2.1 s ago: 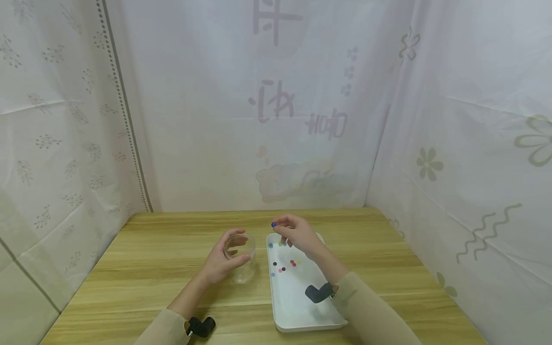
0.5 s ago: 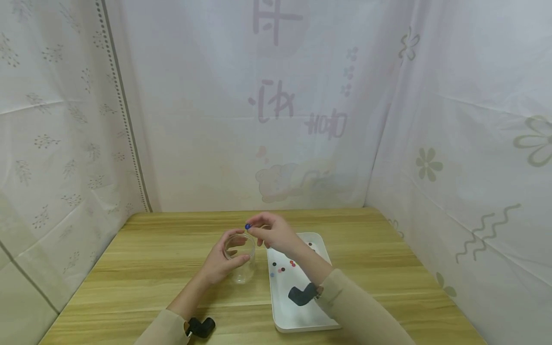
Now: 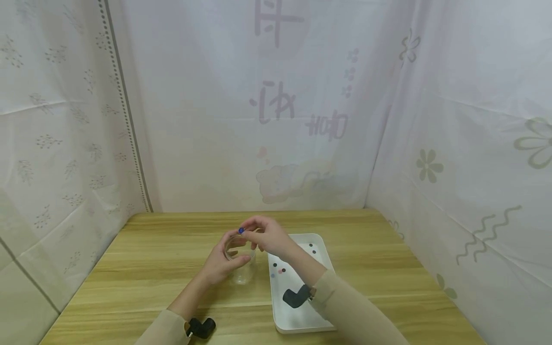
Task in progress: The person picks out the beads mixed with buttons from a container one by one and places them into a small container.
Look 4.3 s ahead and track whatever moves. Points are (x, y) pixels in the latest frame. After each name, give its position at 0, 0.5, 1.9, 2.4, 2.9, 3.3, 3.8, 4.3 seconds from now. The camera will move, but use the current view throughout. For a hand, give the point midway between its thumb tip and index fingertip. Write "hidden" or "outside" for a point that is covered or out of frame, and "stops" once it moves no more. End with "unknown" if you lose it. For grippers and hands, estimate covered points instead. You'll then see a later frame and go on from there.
dark blue bead: (241, 231) (236, 242) (252, 275) stops
right hand: (249, 233) (248, 233) (281, 231) (286, 236) (282, 243) (282, 247) stops

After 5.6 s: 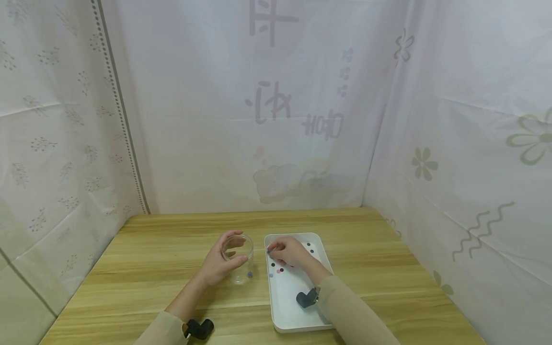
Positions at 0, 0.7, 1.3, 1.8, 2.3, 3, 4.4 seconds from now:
light blue bead: (270, 249) (272, 246) (273, 241) (275, 237) (276, 233) (275, 230) (263, 223)
right hand: (279, 255) (279, 251) (282, 244) (283, 241) (284, 237) (283, 233) (271, 225)

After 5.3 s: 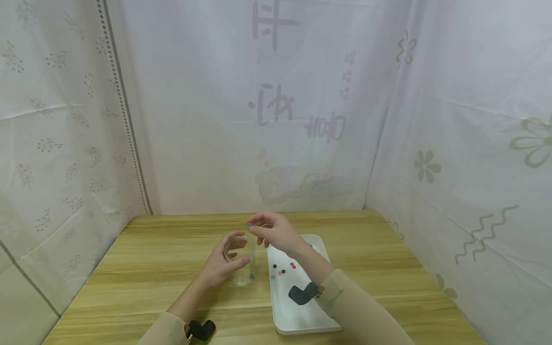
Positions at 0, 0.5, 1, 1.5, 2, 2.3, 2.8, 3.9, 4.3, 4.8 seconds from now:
right hand: (257, 228) (251, 232) (250, 234) (263, 228) (274, 226) (281, 227) (294, 230) (298, 248) (298, 253) (288, 252)

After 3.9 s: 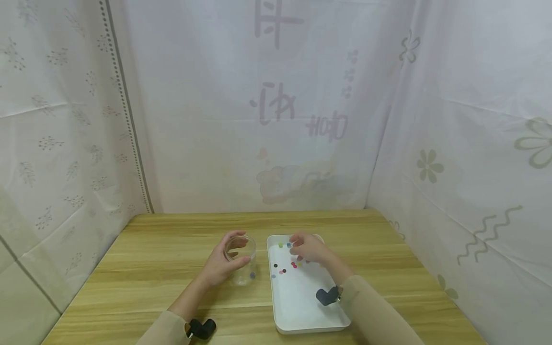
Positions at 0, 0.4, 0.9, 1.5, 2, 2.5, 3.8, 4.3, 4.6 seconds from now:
light green bead: (280, 245) (280, 245) (272, 247) (271, 254) (271, 254) (272, 254) (274, 248) (276, 242) (278, 238)
light blue bead: (288, 245) (287, 245) (278, 246) (271, 248) stops
right hand: (299, 248) (299, 253) (289, 252) (283, 257) (281, 258) (281, 259) (283, 253) (285, 245) (287, 240)

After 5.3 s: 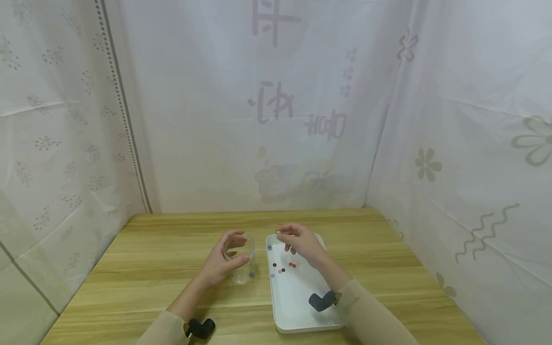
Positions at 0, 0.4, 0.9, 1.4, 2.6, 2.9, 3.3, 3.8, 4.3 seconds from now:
light green bead: (279, 232) (276, 229) (270, 227) (263, 224) (244, 225) (243, 227) (240, 249) (236, 280) (236, 280)
right hand: (287, 235) (284, 233) (278, 231) (271, 226) (252, 227) (251, 230) (251, 229) (263, 222) (274, 223)

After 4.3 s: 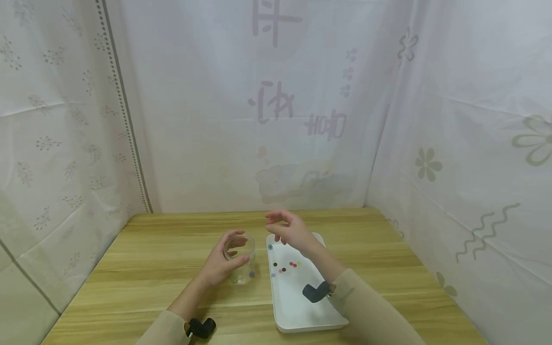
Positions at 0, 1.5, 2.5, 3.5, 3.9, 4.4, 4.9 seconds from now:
right hand: (275, 223) (291, 232) (282, 246) (281, 250) (281, 252) stops

